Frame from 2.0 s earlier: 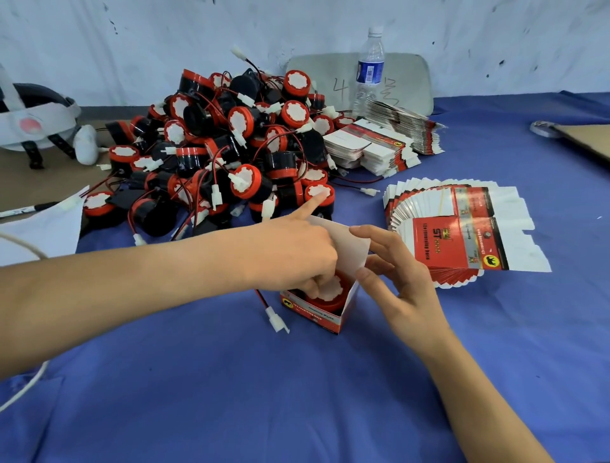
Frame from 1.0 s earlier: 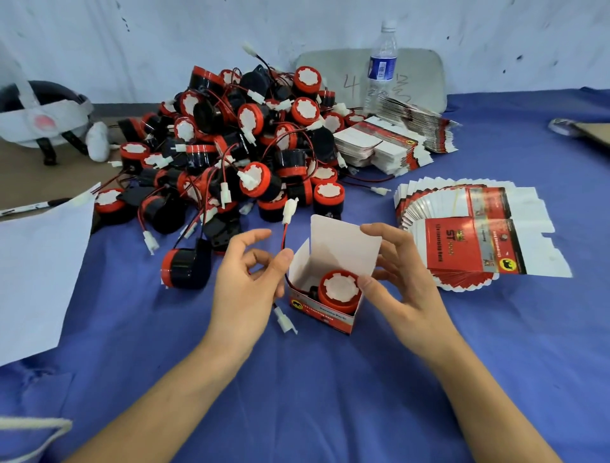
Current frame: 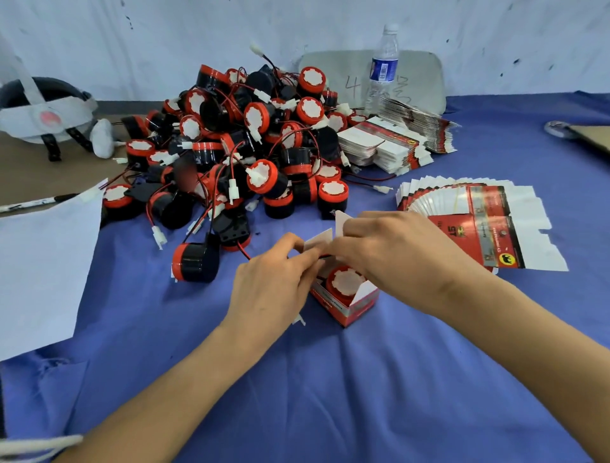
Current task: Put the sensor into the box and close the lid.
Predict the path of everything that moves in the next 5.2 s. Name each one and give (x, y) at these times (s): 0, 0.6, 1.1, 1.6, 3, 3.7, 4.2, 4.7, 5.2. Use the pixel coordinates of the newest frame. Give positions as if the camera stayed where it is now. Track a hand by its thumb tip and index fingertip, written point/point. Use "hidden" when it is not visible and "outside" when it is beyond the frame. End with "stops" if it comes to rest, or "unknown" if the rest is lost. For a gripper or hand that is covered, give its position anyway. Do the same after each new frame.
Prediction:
red and white packaging box: (345, 296) (351, 284) (348, 283) (348, 280) (354, 266) (359, 265) (358, 270) (350, 271) (367, 256)
red and black wired sensor: (346, 283) (352, 270) hidden hidden (354, 268) hidden hidden hidden hidden
left hand: (316, 260)/(320, 252) (326, 277)/(325, 269) (318, 272)/(325, 254) (320, 277)/(314, 276) (339, 264)/(349, 252) (353, 256)/(352, 260) (340, 264)/(353, 242) (348, 278)/(338, 267) (360, 265)/(367, 249)
right hand: (339, 259)/(325, 253) (345, 251)/(333, 267) (344, 245)/(329, 245) (325, 236)/(325, 244) (364, 254)/(363, 222) (365, 259)/(360, 234) (358, 269)/(359, 231) (352, 269)/(353, 222) (368, 209)/(359, 218)

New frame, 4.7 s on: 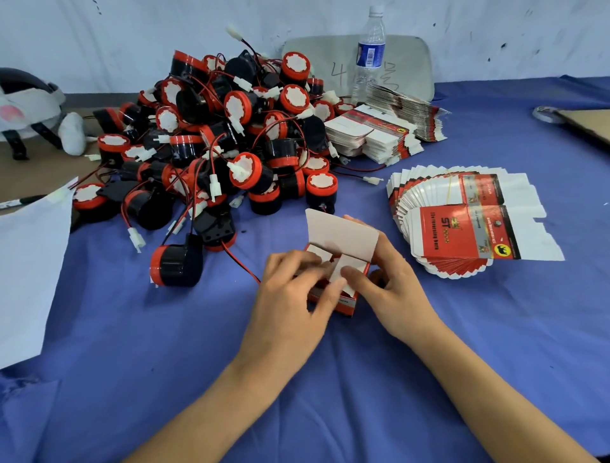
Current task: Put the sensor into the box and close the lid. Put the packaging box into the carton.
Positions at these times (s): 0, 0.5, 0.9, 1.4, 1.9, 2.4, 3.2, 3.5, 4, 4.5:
red and white packaging box: (341, 269) (359, 253) (361, 247) (341, 253) (340, 254) (341, 249) outside hidden hidden hidden
red and white packaging box: (481, 232) (481, 232) (481, 232) (481, 232) (481, 232) (481, 232) (481, 232) (481, 232) (457, 233) (469, 224)
left hand: (339, 277)/(329, 265) (352, 262)/(359, 244) (354, 259)/(359, 245) (331, 251)/(317, 230) (324, 251)/(329, 235) (323, 257)/(326, 252) (304, 240)/(323, 234) (307, 241)/(327, 239) (306, 248)/(330, 247) (306, 250)/(327, 249)
right hand: (343, 267)/(344, 217) (358, 203)/(349, 213) (360, 210)/(350, 197) (346, 256)/(338, 238) (346, 260)/(340, 242) (348, 278)/(337, 244) outside outside (477, 271)/(445, 197) (512, 234)/(471, 196)

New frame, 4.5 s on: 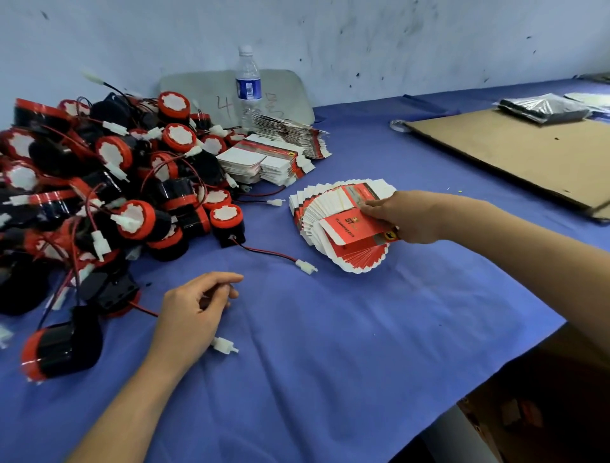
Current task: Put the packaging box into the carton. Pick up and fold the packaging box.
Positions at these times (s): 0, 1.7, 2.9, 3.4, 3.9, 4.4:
red and white packaging box: (360, 225) (243, 277) (240, 274) (254, 290) (232, 251) (249, 264)
left hand: (222, 286)/(242, 280) (265, 275)/(208, 231) (255, 273)/(174, 225) (242, 276)/(229, 235) (175, 240)/(227, 260) (232, 261)/(203, 222)
right hand: (392, 227)/(356, 202) (209, 275)/(198, 263) (253, 246)/(214, 256) (280, 226)/(261, 216) (245, 289)/(253, 230) (255, 246)/(244, 232)

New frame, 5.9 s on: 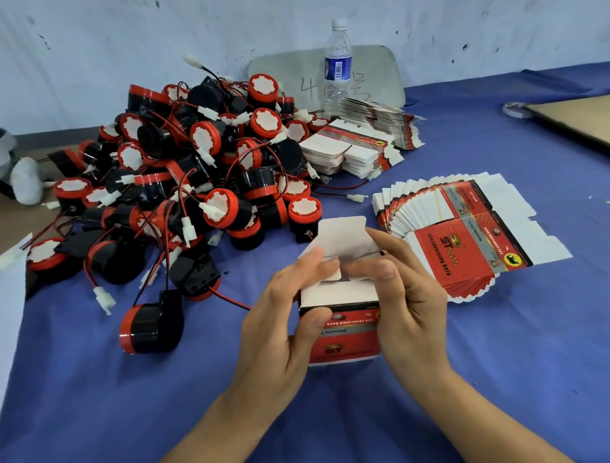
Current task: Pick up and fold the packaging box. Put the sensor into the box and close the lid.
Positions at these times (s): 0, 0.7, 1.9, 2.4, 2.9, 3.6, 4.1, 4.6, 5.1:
red and white packaging box: (343, 305) (338, 304) (326, 283) (309, 328) (307, 326) (307, 300) (324, 271) (320, 296) (311, 342)
red and black wired sensor: (194, 274) (194, 274) (194, 274) (194, 274) (194, 274) (194, 274) (205, 265) (212, 259) (199, 219)
left hand: (322, 296)/(324, 245) (307, 292)/(301, 257) (296, 271)/(314, 270) unknown
right hand: (376, 250)/(343, 261) (354, 268)/(353, 290) (360, 301)/(348, 243) (336, 320)/(313, 253) (343, 317)/(318, 262) (324, 298)/(329, 225) (321, 295)/(350, 249) (330, 316)/(337, 225) (314, 316)/(312, 326)

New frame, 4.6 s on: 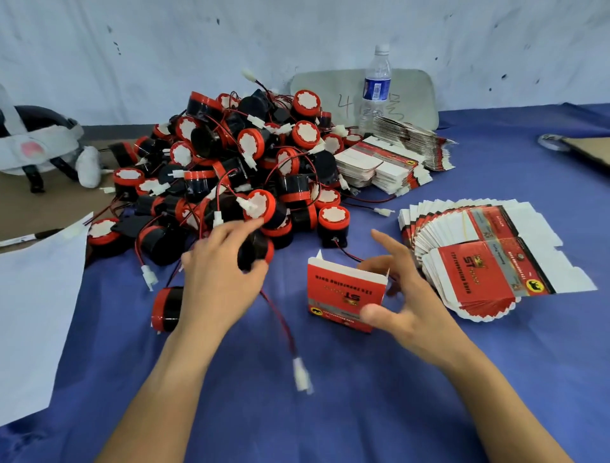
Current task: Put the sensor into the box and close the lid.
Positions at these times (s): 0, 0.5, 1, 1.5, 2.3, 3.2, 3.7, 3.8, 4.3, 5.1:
red and white packaging box: (346, 294) (333, 335) (328, 293) (328, 293) (325, 291) (324, 290) (330, 288) (332, 288) (338, 284) (339, 282)
red and black wired sensor: (252, 250) (256, 211) (260, 208) (336, 260) (343, 278) (330, 284) (332, 287) (333, 287) (345, 284) (345, 283)
left hand: (255, 255)/(261, 213) (241, 222)/(271, 193) (245, 223)/(261, 187) (308, 252)/(333, 222) (294, 294)/(316, 282) (314, 278)/(308, 275) (299, 271)/(303, 270) (302, 272)/(304, 271) (322, 282)/(322, 276) (319, 299)/(323, 279)
right hand: (354, 313)/(367, 232) (339, 311)/(335, 322) (337, 293)/(336, 247) (324, 283)/(330, 220) (328, 296)/(344, 264) (331, 286)/(345, 294) (361, 263)/(363, 247) (354, 257)/(358, 249) (326, 283)/(345, 253) (328, 285)/(333, 258)

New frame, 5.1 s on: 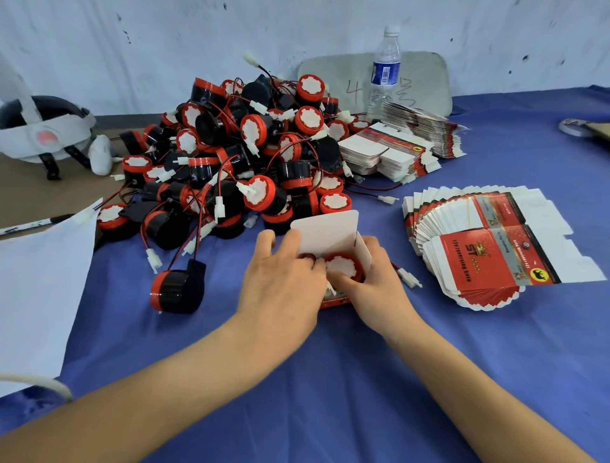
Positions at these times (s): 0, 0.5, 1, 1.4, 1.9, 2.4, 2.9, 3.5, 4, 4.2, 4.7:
red and white packaging box: (334, 267) (330, 265) (324, 265) (319, 261) (317, 257) (320, 256) (322, 260) (320, 263) (322, 266) (319, 263) (322, 255)
red and black wired sensor: (340, 268) (336, 269) (332, 269) (328, 263) (326, 261) (327, 263) (330, 267) stops
left hand: (315, 284)/(320, 265) (311, 289)/(310, 277) (294, 289)/(304, 288) (308, 282)/(308, 236) (321, 295)/(301, 252) (324, 295)/(303, 259) (325, 294)/(305, 257) (321, 275)/(308, 242) (293, 279)/(315, 252) (299, 267)/(278, 211) (308, 270)/(294, 239)
right hand: (325, 271)/(332, 244) (313, 270)/(331, 248) (301, 283)/(328, 245) (303, 277)/(335, 215) (317, 276)/(327, 232) (318, 285)/(328, 233) (318, 289)/(330, 248) (317, 288)/(330, 249) (317, 290)/(331, 250) (311, 289)/(330, 251) (302, 282)/(336, 258)

